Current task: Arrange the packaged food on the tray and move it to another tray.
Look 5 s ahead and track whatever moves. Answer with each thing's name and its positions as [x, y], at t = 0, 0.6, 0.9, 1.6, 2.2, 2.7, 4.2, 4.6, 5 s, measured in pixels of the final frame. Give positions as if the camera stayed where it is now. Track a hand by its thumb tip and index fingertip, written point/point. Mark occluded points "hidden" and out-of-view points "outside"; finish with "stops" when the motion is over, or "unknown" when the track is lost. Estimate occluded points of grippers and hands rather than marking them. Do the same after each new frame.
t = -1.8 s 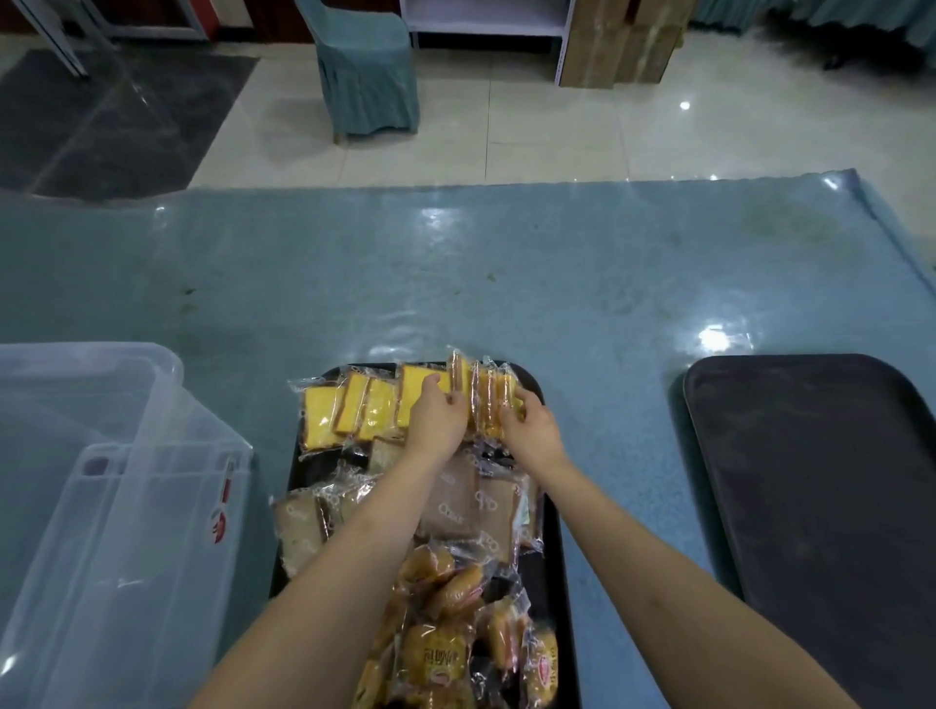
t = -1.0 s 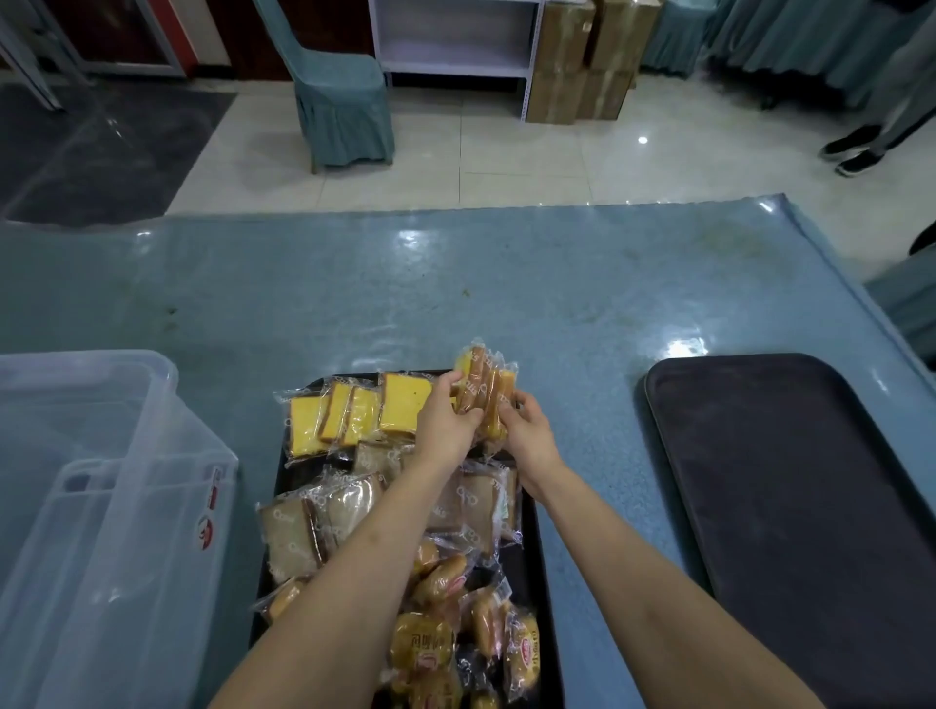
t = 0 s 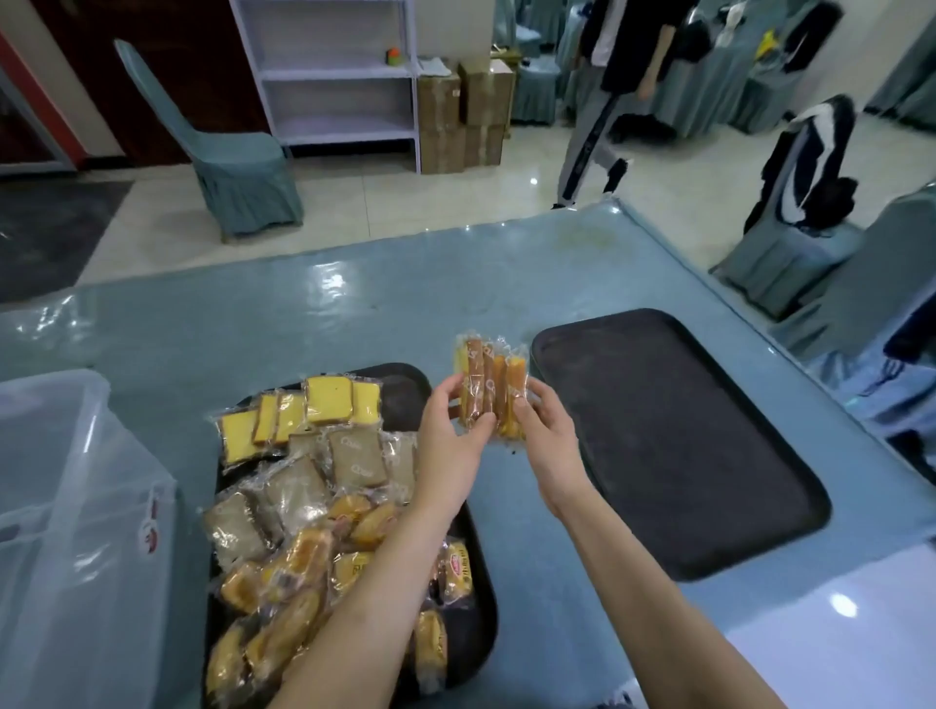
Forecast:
wrapped yellow cake slice: [469, 379] [649, 398] [675, 408] [650, 400] [630, 413] [617, 400] [609, 340] [579, 333] [567, 329]
wrapped yellow cake slice: [515, 392] [678, 407] [702, 417] [676, 408] [656, 422] [658, 426] stops
wrapped yellow cake slice: [499, 387] [660, 405] [683, 417] [663, 410] [637, 427] stops
wrapped yellow cake slice: [486, 383] [646, 403] [669, 414] [649, 408] [623, 428] [621, 431] stops
left hand: [490, 412]/[464, 372] [677, 431]/[651, 395] [710, 436]/[679, 403] [673, 420]/[652, 397] [642, 429]/[620, 414] [622, 412]/[612, 393] [596, 345]/[580, 324] [563, 338]/[556, 329] [550, 336]/[544, 330]
right hand: [516, 399]/[517, 378] [701, 413]/[688, 399] [725, 417]/[712, 404] [692, 405]/[682, 397] [670, 410]/[668, 400] [670, 400]/[661, 396] [635, 335]/[631, 329] [605, 336]/[600, 322] [592, 331]/[592, 321]

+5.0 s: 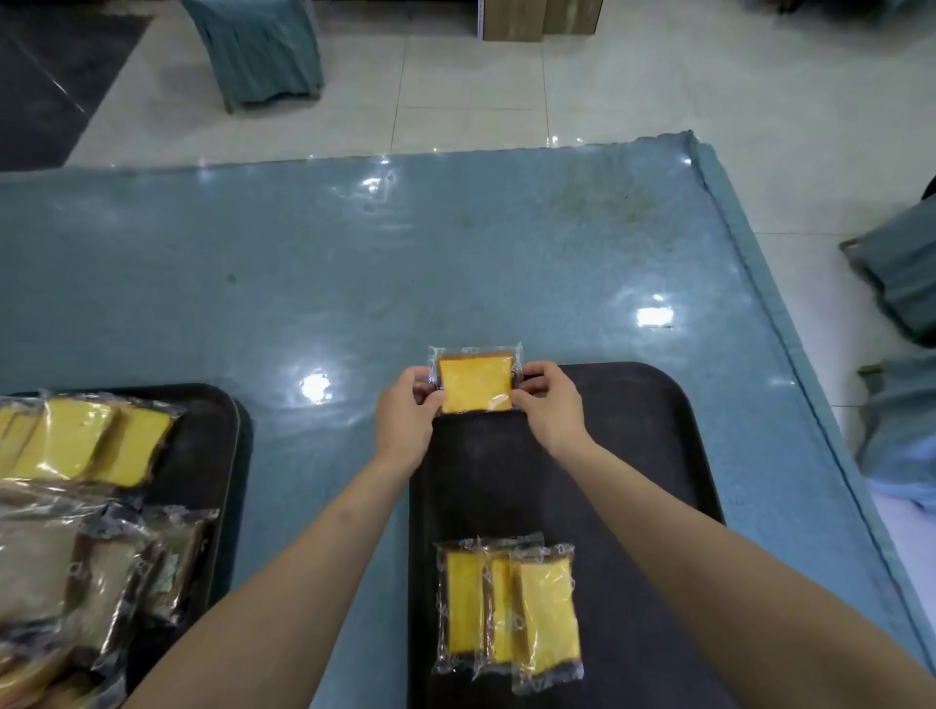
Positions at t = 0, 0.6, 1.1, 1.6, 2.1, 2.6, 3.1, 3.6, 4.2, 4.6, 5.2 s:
wrapped yellow cake slice: [547, 614] [547, 614] [547, 614] [547, 614] [550, 612] [532, 563] [514, 520] [490, 457] [477, 405] stops
left hand: [437, 391]/[434, 378] [432, 388]/[420, 373] [443, 448]/[439, 433] [479, 568]/[477, 555] [489, 603]/[488, 584] [466, 583]/[480, 585] [474, 550]/[465, 529] [448, 469]/[443, 454] [439, 415]/[436, 406] [434, 408]/[434, 401] [427, 438]/[419, 424]
right hand: [515, 393]/[521, 376] [511, 387]/[522, 380] [545, 447]/[540, 433] [559, 536]/[546, 530] [561, 552]/[551, 556] [579, 530]/[571, 535] [569, 508]/[563, 510] [540, 462]/[537, 454] [516, 408]/[517, 403] [513, 399]/[517, 401] [533, 427]/[536, 417]

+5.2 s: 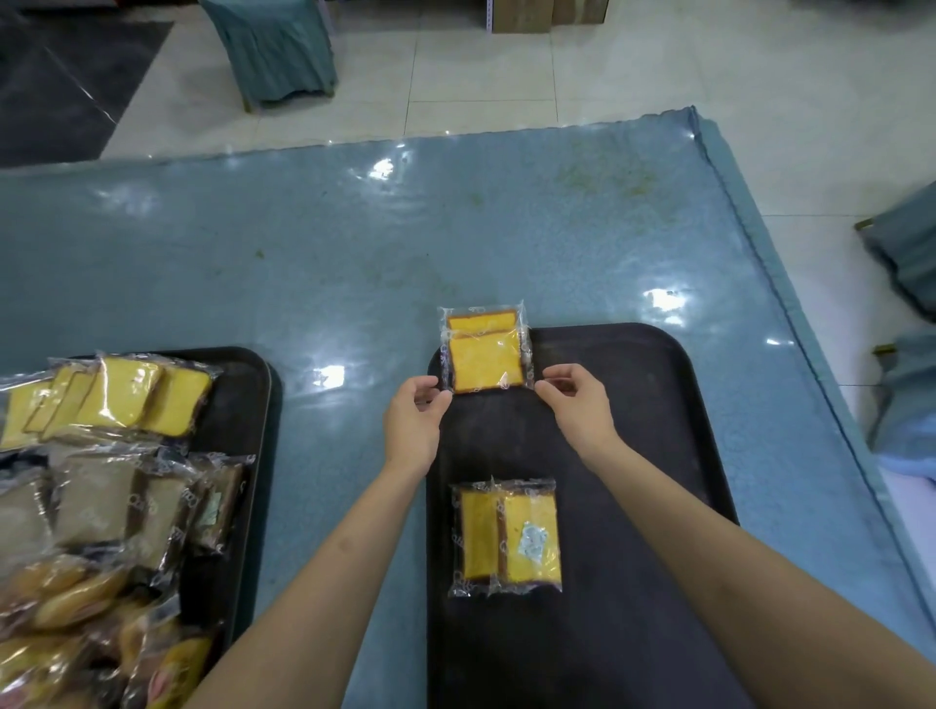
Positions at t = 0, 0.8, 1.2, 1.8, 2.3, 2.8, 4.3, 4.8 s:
wrapped yellow cake slice: [529, 537] [530, 542] [531, 538] [525, 495] [514, 461] [503, 428] [487, 385] [487, 374]
left hand: [443, 393]/[435, 382] [492, 544]/[484, 527] [493, 547]/[488, 530] [464, 498]/[476, 500] [460, 464]/[465, 469] [462, 459]/[453, 433] [448, 389]/[440, 379] [439, 425]/[430, 414]
right hand: [541, 382]/[545, 374] [534, 492]/[524, 482] [542, 488]/[534, 493] [572, 479]/[561, 476] [590, 472]/[559, 455] [547, 446]/[554, 424] [524, 391]/[534, 390] [537, 410]/[543, 408]

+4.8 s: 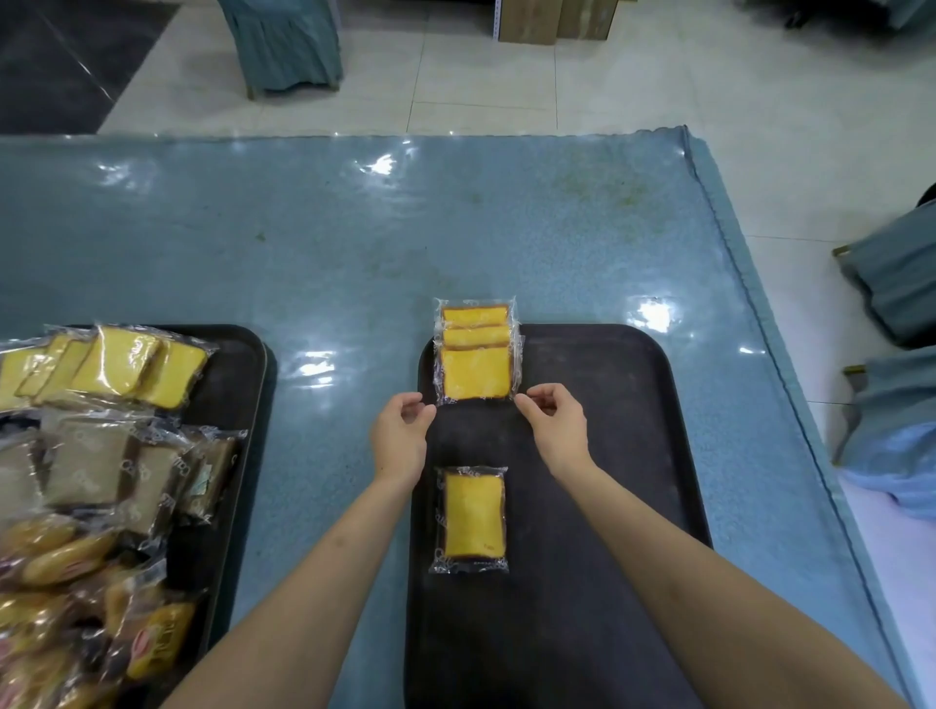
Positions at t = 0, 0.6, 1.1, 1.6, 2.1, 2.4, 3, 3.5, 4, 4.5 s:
wrapped yellow cake slice: [474, 516] [471, 521] [484, 489] [488, 449] [483, 410] [477, 395] stops
left hand: [428, 407]/[420, 397] [430, 507]/[424, 496] [433, 502]/[420, 491] [449, 457]/[442, 448] [448, 414]/[441, 393] [443, 400]/[439, 378] [443, 398]/[433, 378] [444, 403]/[427, 381] [427, 428]/[426, 410] [414, 482]/[427, 468]
right hand: [522, 397]/[528, 396] [486, 479]/[483, 473] [519, 460]/[519, 457] [530, 442]/[526, 427] [518, 415]/[521, 408] [512, 401]/[518, 397] [510, 402]/[520, 399] [514, 407]/[527, 401] [530, 443]/[531, 430] [516, 517]/[512, 506]

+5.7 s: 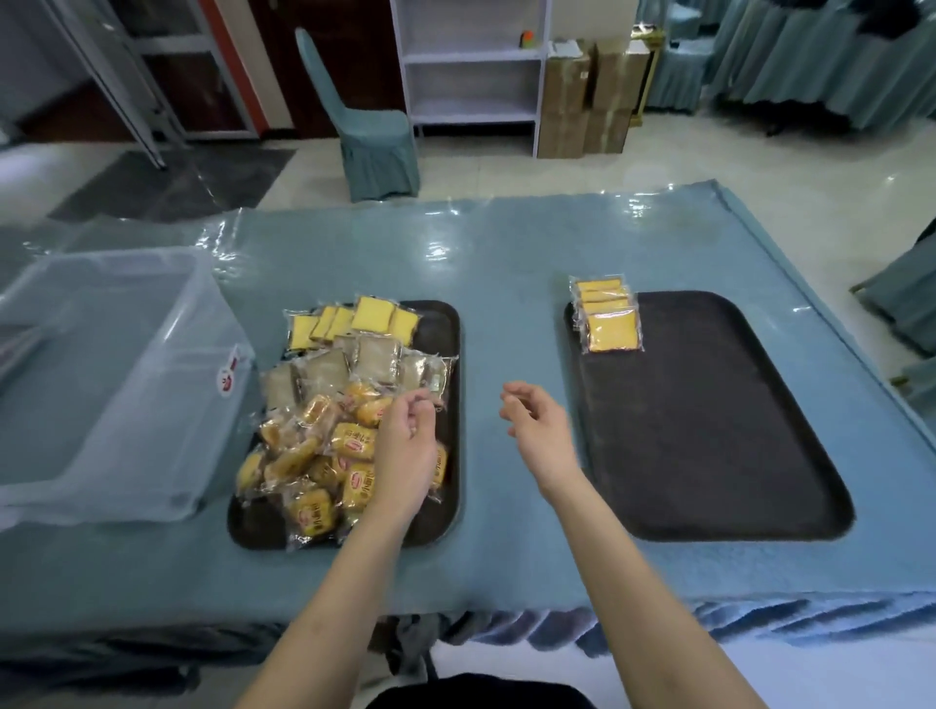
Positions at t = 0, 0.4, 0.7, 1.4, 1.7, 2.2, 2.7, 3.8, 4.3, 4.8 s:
wrapped yellow cake slice: [373, 314] [373, 314] [373, 314] [373, 314] [373, 314] [385, 316] [390, 314] [373, 285] [357, 259] [377, 292]
bunch of wrapped yellow cake slices: [336, 323] [336, 323] [336, 323] [336, 323] [336, 323] [338, 324] [346, 320] [349, 288] [328, 263] [342, 291]
left hand: [426, 398]/[435, 391] [330, 340]/[337, 334] [308, 318]/[312, 315] [311, 302]/[310, 303] [310, 316]/[299, 313] [316, 325]/[294, 328] [329, 314]/[313, 312] [347, 286]/[333, 285] [329, 258]/[308, 255] [344, 294]/[320, 281]
right hand: [509, 398]/[501, 390] [404, 335]/[400, 330] [376, 313]/[378, 308] [387, 296]/[397, 298] [378, 305]/[400, 308] [396, 320]/[408, 314] [409, 326]/[409, 310] [379, 283]/[384, 286] [371, 258]/[373, 258] [394, 291]/[400, 291]

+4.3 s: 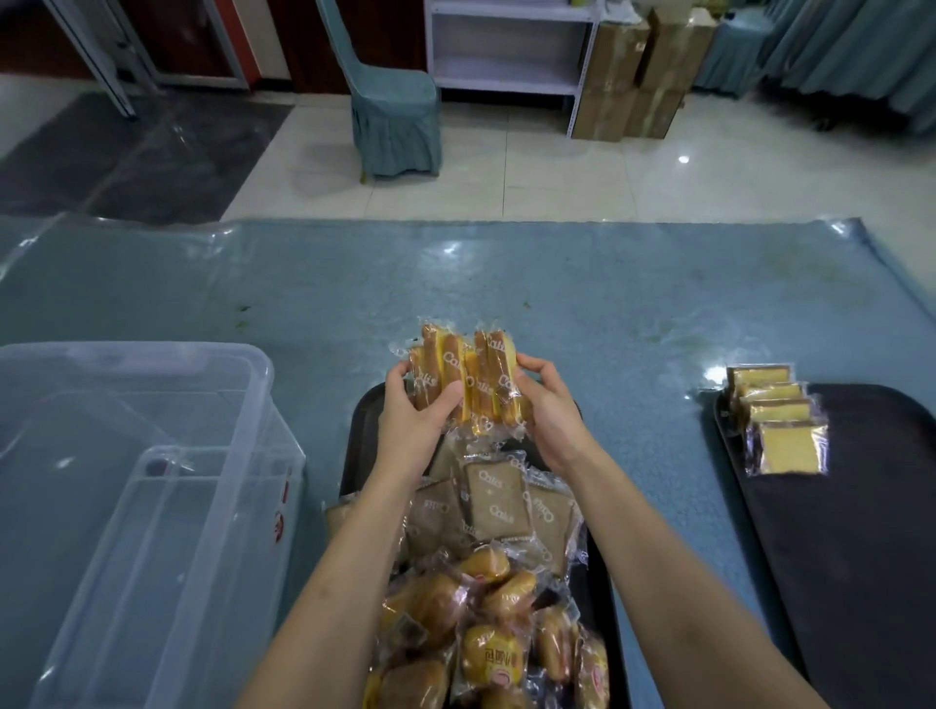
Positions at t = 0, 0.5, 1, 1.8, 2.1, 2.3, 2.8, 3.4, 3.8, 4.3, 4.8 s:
wrapped yellow cake slice: [500, 377] [589, 494] [852, 667] outside outside outside outside outside outside outside outside
bunch of wrapped yellow cake slices: [453, 380] [519, 471] [727, 605] outside outside outside [923, 657] [932, 668] outside stops
left hand: [463, 382]/[416, 358] [541, 504]/[474, 450] [801, 675]/[699, 578] outside outside outside/[933, 616] outside/[907, 632] outside/[925, 659] outside outside outside
right hand: [514, 370]/[509, 363] [603, 480]/[596, 464] [846, 637]/[822, 606] outside outside outside outside outside outside outside outside

